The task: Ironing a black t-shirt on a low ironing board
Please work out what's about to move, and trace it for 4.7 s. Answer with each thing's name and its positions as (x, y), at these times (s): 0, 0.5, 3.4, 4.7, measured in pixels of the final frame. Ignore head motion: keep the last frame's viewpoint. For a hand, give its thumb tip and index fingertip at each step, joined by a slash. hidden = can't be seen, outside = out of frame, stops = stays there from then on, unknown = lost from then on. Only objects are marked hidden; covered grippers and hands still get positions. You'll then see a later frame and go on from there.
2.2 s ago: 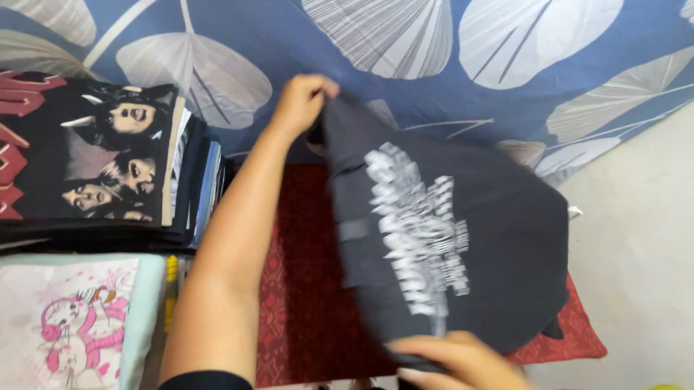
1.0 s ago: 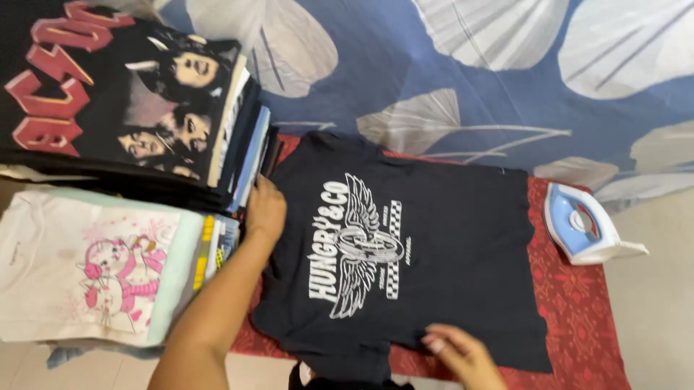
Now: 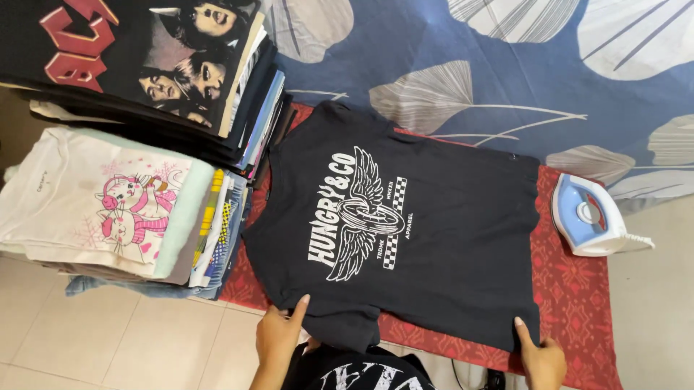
black Hungry & Co t-shirt: (395, 227) (395, 229) (418, 221) (408, 218)
blue and white iron: (587, 216) (587, 216) (587, 216) (417, 173)
left hand: (304, 302)/(287, 321) (291, 344)/(293, 322) (534, 204)/(554, 183) (351, 128)/(351, 120)
right hand: (519, 325)/(535, 349) (533, 344)/(536, 342) (598, 296)/(623, 288) (410, 168)/(427, 166)

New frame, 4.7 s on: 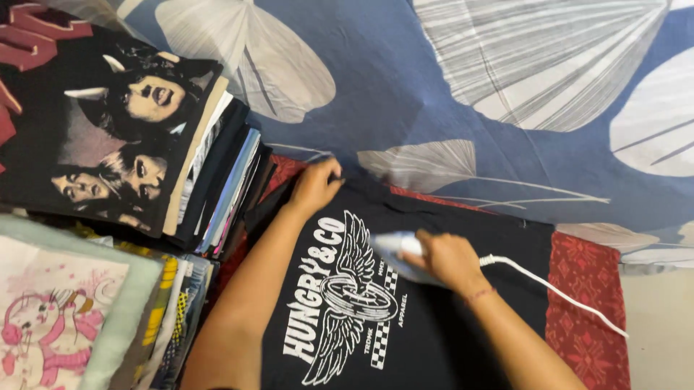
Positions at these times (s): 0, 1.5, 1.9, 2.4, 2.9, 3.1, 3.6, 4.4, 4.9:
blue and white iron: (412, 256) (363, 221) (363, 213) (338, 224) (324, 211) (321, 198) (298, 219) (290, 223) (329, 201)
left hand: (339, 187)/(339, 179) (313, 215)/(320, 208) (295, 204)/(288, 195) (309, 182)/(303, 166) (301, 166)/(300, 163) (290, 179)/(294, 164) (270, 242)/(254, 218) (256, 245)/(246, 218) (265, 239)/(260, 220)
right hand: (405, 251)/(425, 245) (351, 218)/(372, 211) (348, 206)/(371, 202) (331, 221)/(353, 214) (315, 205)/(335, 198) (316, 198)/(332, 186) (290, 217)/(310, 206) (282, 221)/(305, 210) (318, 193)/(337, 185)

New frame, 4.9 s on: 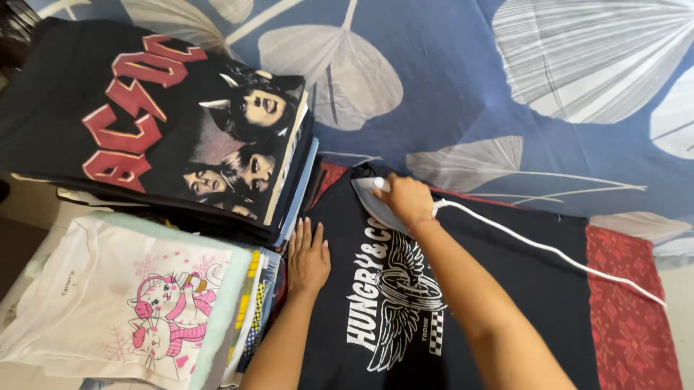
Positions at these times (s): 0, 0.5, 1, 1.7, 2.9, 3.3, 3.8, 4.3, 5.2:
blue and white iron: (385, 202) (468, 248) (527, 274) (574, 263) (450, 219) (433, 357) (510, 251) (502, 383) outside
right hand: (375, 194)/(390, 187) (470, 244)/(483, 238) (523, 261)/(544, 270) (575, 246)/(595, 264) (441, 214)/(458, 210) (425, 379)/(423, 354) (503, 241)/(526, 246) outside/(504, 382) outside

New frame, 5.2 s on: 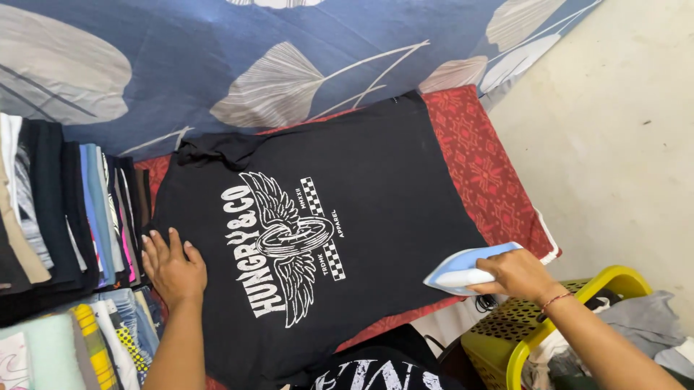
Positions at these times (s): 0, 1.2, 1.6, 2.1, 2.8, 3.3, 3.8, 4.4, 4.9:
blue and white iron: (473, 271) (454, 239) (411, 219) (419, 177) (387, 184) (356, 231) (290, 231) (226, 345) (216, 365)
left hand: (186, 244)/(171, 230) (183, 248)/(168, 233) (226, 244)/(210, 223) (257, 242)/(229, 228) (254, 245)/(226, 230) (252, 246)/(224, 231) (236, 274)/(217, 253) outside/(171, 385) outside
right hand: (470, 288)/(483, 273) (452, 231)/(471, 227) (404, 215)/(425, 210) (409, 162)/(431, 164) (378, 174)/(399, 169) (350, 243)/(356, 217) (277, 233)/(296, 213) (218, 359)/(226, 326) (209, 381)/(221, 348)

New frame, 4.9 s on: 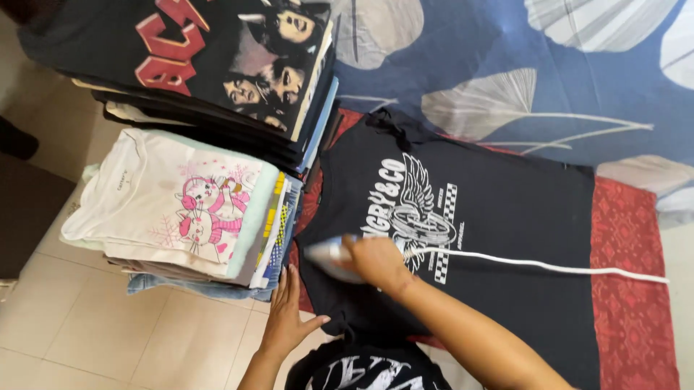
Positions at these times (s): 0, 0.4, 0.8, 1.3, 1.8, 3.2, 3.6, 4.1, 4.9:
blue and white iron: (344, 259) (347, 268) (408, 262) (451, 309) (406, 275) (374, 152) (374, 161) (374, 168) (446, 167)
left hand: (325, 316)/(293, 269) (315, 318)/(294, 270) (323, 310)/(288, 272) (318, 294)/(305, 291) (311, 292)/(292, 271) (357, 183)/(349, 159) (352, 171)/(335, 149) (339, 174)/(329, 145) (336, 178)/(332, 150)
right hand: (335, 266)/(352, 251) (340, 277)/(357, 261) (396, 264)/(417, 253) (449, 322)/(469, 308) (402, 272)/(422, 269) (368, 142)/(386, 139) (373, 152)/(388, 147) (367, 155)/(385, 156) (440, 153)/(461, 160)

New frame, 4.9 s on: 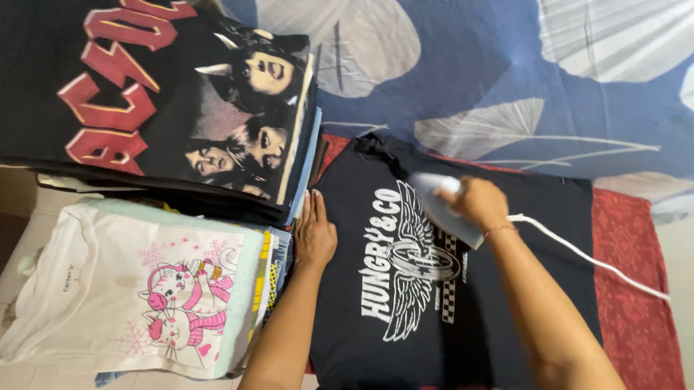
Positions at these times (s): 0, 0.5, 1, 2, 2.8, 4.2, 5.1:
blue and white iron: (447, 207) (395, 324) (358, 320) (431, 363) (503, 363) (574, 383) (535, 323)
left hand: (325, 222)/(317, 192) (330, 231)/(327, 202) (312, 336)/(295, 309) (301, 350)/(292, 317) (407, 334)/(395, 297) (417, 338)/(406, 295) (383, 309)/(353, 283)
right hand: (440, 193)/(462, 197) (389, 333)/(409, 323) (354, 326)/(374, 304) (427, 388)/(442, 366) (499, 385)/(520, 374) outside/(582, 380) (539, 328)/(558, 312)

